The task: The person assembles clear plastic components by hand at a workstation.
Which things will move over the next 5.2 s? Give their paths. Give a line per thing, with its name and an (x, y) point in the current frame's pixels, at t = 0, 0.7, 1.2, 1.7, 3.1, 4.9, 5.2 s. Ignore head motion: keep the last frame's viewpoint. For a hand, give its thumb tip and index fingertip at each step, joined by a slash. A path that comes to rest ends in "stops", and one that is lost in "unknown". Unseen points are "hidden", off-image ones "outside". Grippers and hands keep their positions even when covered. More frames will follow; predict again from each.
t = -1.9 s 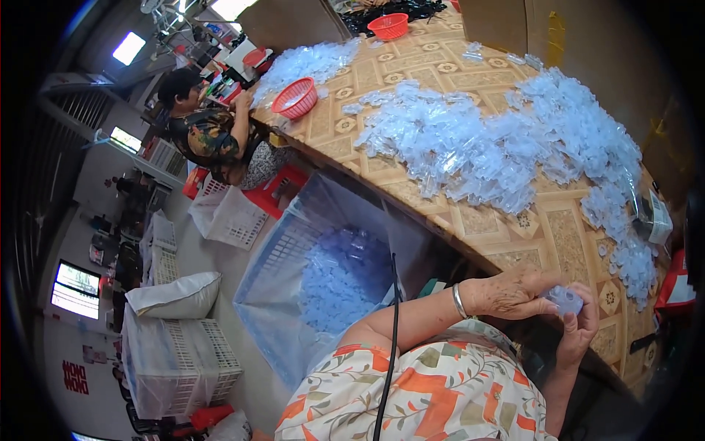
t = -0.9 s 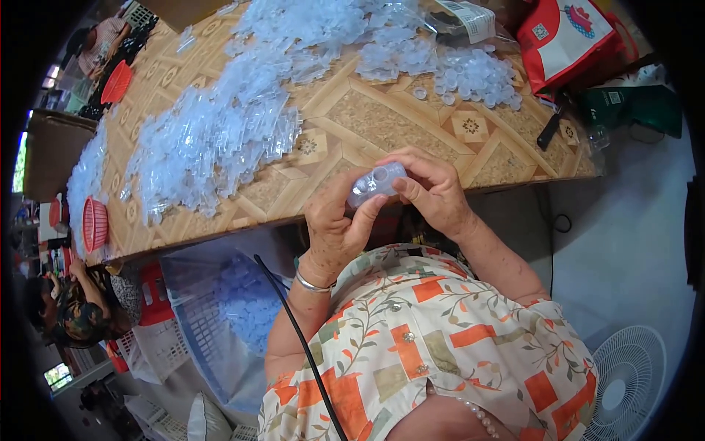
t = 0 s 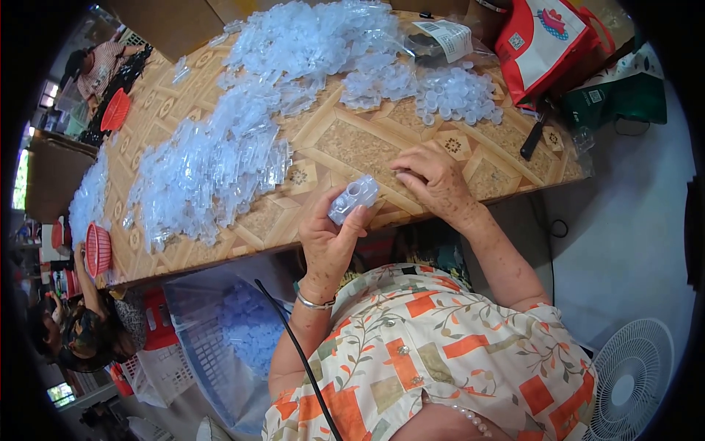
translucent plastic casing: (354, 198) (370, 203) (374, 208) (373, 202) (376, 218) hidden hidden
small round clear cap: (397, 172) (373, 197) (377, 204) (374, 200) (361, 228) hidden hidden
left hand: (359, 208)/(350, 187) (377, 214)/(366, 193) (385, 218)/(375, 194) (386, 217)/(375, 188) (387, 240)/(375, 196) (255, 234)/(239, 217) (336, 130)/(304, 99)
right hand: (403, 175)/(400, 164) (396, 197)/(390, 179) (389, 210)/(383, 193) (386, 210)/(378, 175) (391, 228)/(375, 187) (400, 177)/(388, 170) (399, 184)/(388, 178)

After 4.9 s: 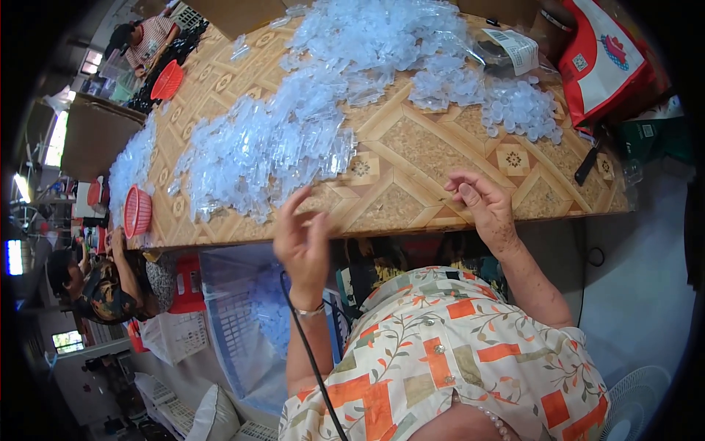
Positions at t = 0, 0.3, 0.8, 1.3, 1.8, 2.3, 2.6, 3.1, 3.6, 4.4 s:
clear plastic half shell: hidden hidden (409, 166) (402, 180) (409, 178) (393, 176) stops
clear plastic half shell: hidden hidden hidden hidden hidden (429, 128) (448, 178) (449, 173) (447, 176) (444, 183)
left hand: (311, 218)/(297, 199) (403, 127)/(374, 92) (414, 186)/(401, 171) (399, 201)/(391, 173) (403, 200)/(397, 182) (390, 197)/(383, 179) (392, 198)/(384, 175) (391, 196)/(382, 174) (390, 196)/(381, 173) (399, 194)/(375, 166)
right hand: (462, 185)/(450, 176) (459, 192)/(449, 184) (459, 193)/(449, 184) (445, 190)/(439, 175) (439, 179)/(430, 162) (446, 147)/(437, 120) (465, 189)/(458, 174) (444, 193)/(459, 142) (456, 191)/(453, 146) (450, 201)/(456, 163)

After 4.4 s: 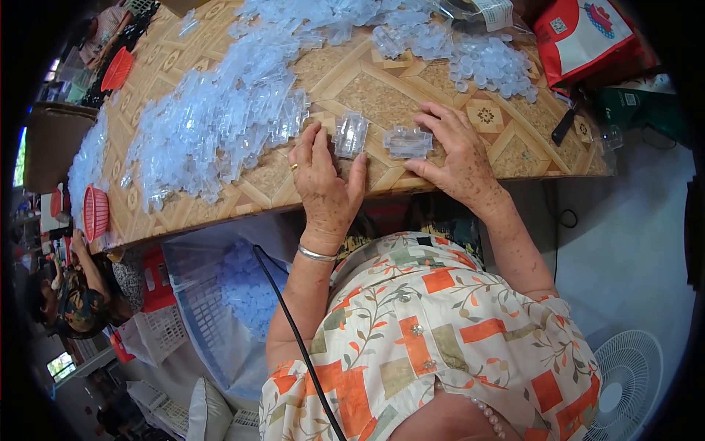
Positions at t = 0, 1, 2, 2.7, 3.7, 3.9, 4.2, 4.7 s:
clear plastic half shell: (350, 135) (349, 135) (348, 128) (347, 125) (350, 136) (333, 123) hidden hidden
clear plastic half shell: (408, 142) (408, 136) (375, 136) (374, 133) (374, 140) (359, 125) hidden hidden
left hand: (358, 156)/(329, 127) (351, 154)/(331, 132) (360, 160)/(363, 141) (353, 159)/(358, 144) (345, 166)/(357, 153) (326, 157)/(340, 143) (222, 107)/(224, 97) (219, 116)/(218, 105)
right hand: (415, 161)/(420, 119) (401, 158)/(417, 110) (379, 165)/(371, 118) (381, 157)/(380, 111) (384, 154)/(380, 114) (390, 149)/(389, 108) stops

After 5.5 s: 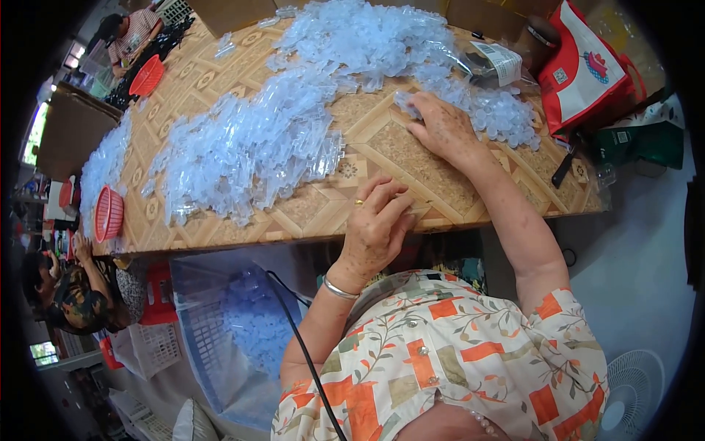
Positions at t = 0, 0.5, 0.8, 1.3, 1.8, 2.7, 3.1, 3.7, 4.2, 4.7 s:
clear plastic half shell: (407, 104) (422, 163) (421, 174) (416, 181) (390, 187) (396, 196) (395, 191) (396, 183) (388, 182) (370, 180)
translucent plastic half shell: hidden hidden hidden hidden hidden hidden hidden (298, 82) (434, 177) (427, 178)
left hand: (405, 216)/(409, 198) (404, 205)/(401, 168) (411, 209)/(411, 176) (413, 212)/(402, 173) (396, 206)/(379, 166) (403, 206)/(385, 171) (405, 205)/(384, 170) (402, 205)/(382, 168) (393, 201)/(373, 171) (381, 195)/(356, 172)
right hand: (416, 124)/(411, 101) (433, 177)/(434, 166) (434, 189)/(441, 183) (423, 197)/(431, 161) (397, 184)/(405, 161) (263, 140)/(263, 117) (269, 137)/(273, 111) (307, 80)/(307, 80) (450, 163)/(444, 167) (418, 196)/(438, 156)

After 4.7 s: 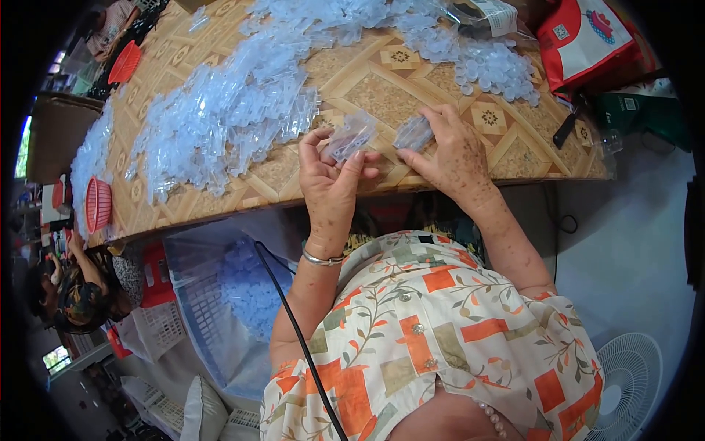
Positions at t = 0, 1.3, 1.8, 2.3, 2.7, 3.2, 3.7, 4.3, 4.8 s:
clear plastic half shell: (349, 137) (408, 167) (410, 171) (412, 170) (412, 162) (413, 158) (417, 158) (414, 174) (419, 165)
translucent plastic half shell: (414, 133) (414, 167) (415, 170) (418, 170) (417, 162) (418, 158) (421, 160) (416, 176) (420, 167)
left hand: (362, 152)/(335, 130) (391, 177)/(397, 132) (401, 189)/(400, 135) (399, 184)/(404, 135) (391, 169)/(408, 138) (387, 163)/(410, 134) (413, 182)/(415, 143) (412, 192)/(408, 169) (419, 191)/(398, 147)
right hand: (404, 154)/(426, 110) (404, 202)/(418, 125) (404, 211)/(416, 129) (403, 208)/(420, 126) (397, 206)/(417, 125) (397, 205)/(419, 121) (393, 202)/(427, 127) (425, 177)/(417, 145) (453, 162)/(433, 132)

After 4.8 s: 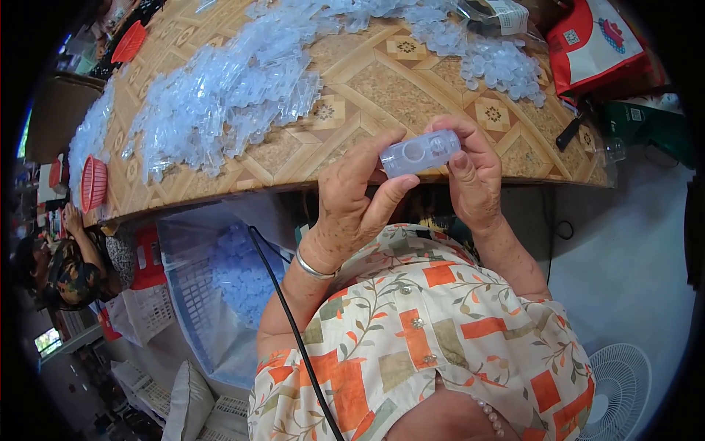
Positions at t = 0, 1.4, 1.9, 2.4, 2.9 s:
clear plastic half shell: (420, 154) (374, 144) (381, 146) (389, 151) (401, 157)
translucent plastic half shell: (421, 157) (376, 148) (383, 150) (389, 153) (402, 160)
small round clear cap: hidden hidden (437, 122) (447, 118) (411, 149)
left hand: (418, 181)/(400, 135) (370, 155)/(368, 128) (383, 157)/(374, 121) (389, 161)/(377, 128) (408, 172)/(396, 147)
right hand: (455, 153)/(437, 123) (454, 108)/(463, 84) (443, 125)/(447, 123) (447, 124)/(450, 112) (419, 160)/(413, 138)

